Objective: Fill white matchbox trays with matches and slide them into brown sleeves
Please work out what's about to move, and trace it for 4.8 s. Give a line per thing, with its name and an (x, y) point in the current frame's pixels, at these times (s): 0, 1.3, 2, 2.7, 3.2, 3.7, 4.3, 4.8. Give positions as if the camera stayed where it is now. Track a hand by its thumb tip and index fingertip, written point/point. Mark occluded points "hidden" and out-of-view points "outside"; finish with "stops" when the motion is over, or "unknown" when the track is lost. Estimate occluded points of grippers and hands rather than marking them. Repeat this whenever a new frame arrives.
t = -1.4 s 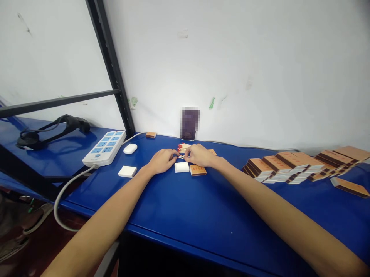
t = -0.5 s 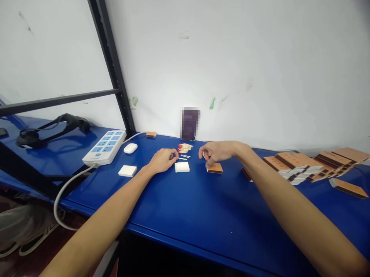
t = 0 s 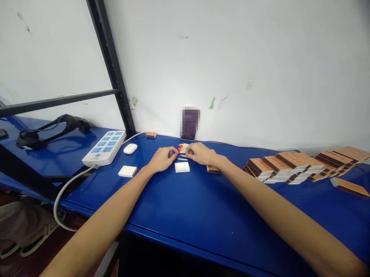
right hand: (187, 154)/(188, 159) (187, 153)/(186, 156) (186, 153)/(184, 155) (186, 154)/(184, 157) (188, 153)/(183, 154) (189, 152)/(181, 152) (189, 153)/(183, 154) (187, 154)/(183, 156)

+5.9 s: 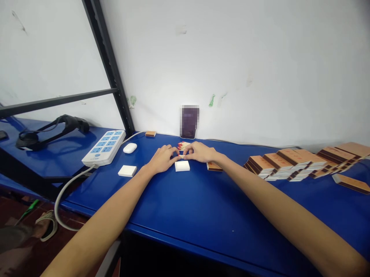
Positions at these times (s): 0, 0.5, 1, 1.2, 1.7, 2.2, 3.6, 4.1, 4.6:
bunch of red-tipped matches: (182, 156) (182, 156) (182, 156) (182, 155) (181, 154) (183, 163) stops
left hand: (181, 157)/(179, 154) (180, 156)/(179, 156) (180, 156)/(178, 156) (179, 155)/(178, 156) (178, 156)/(176, 157) (180, 166)/(176, 169) (181, 170)/(178, 167) stops
right hand: (182, 158)/(184, 158) (182, 157)/(183, 158) (182, 156)/(184, 158) (182, 156)/(185, 159) (182, 156)/(187, 158) (185, 168)/(189, 170) (192, 162)/(190, 164) (184, 164)/(184, 167) (190, 165)/(190, 168)

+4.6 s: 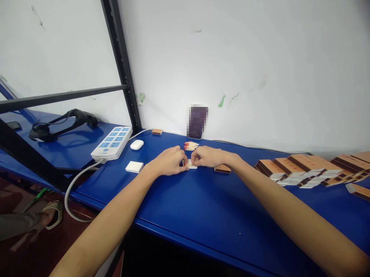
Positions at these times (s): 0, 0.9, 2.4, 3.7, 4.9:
left hand: (189, 168)/(186, 165) (192, 171)/(190, 167) (184, 146)/(187, 147) (184, 153)/(184, 156) (183, 152)/(188, 152)
right hand: (197, 164)/(197, 167) (196, 160)/(197, 165) (193, 150)/(188, 146) (195, 148)/(190, 147) (195, 150)/(191, 151)

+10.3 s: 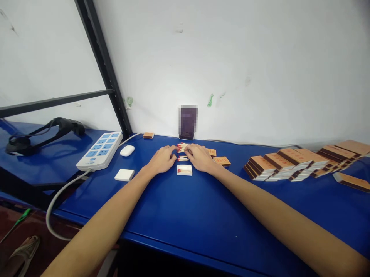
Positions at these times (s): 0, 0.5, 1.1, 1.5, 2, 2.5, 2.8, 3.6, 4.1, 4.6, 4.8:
bunch of red-tipped matches: (183, 158) (183, 158) (183, 158) (183, 158) (184, 158) (184, 158) (183, 157) (183, 156) (183, 159) (184, 167) (184, 168)
left hand: (174, 154)/(179, 149) (175, 157)/(180, 153) (175, 157)/(180, 152) (176, 157)/(180, 152) (182, 159)/(184, 156) (181, 157)/(181, 158) (182, 157)/(182, 155) (179, 158)/(178, 157) (180, 162)/(178, 164) (181, 159)/(182, 163) (180, 161)/(185, 164)
right hand: (187, 150)/(186, 153) (189, 151)/(185, 154) (188, 151)/(184, 153) (186, 153)/(185, 156) (184, 157)/(186, 161) (185, 159)/(186, 160) (184, 158)/(187, 161) (184, 157)/(186, 158) (186, 163)/(191, 164) (190, 170)/(192, 173) (189, 171)/(192, 173)

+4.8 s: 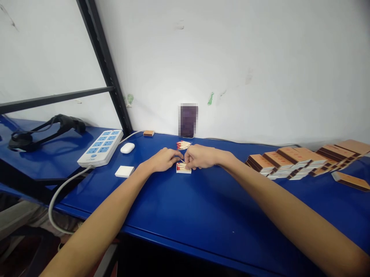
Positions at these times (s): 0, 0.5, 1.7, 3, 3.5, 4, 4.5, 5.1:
left hand: (179, 159)/(184, 162) (179, 156)/(179, 158) (184, 165)/(182, 165) (182, 166)/(180, 166) (187, 168)/(178, 167) (184, 167)/(183, 165) stops

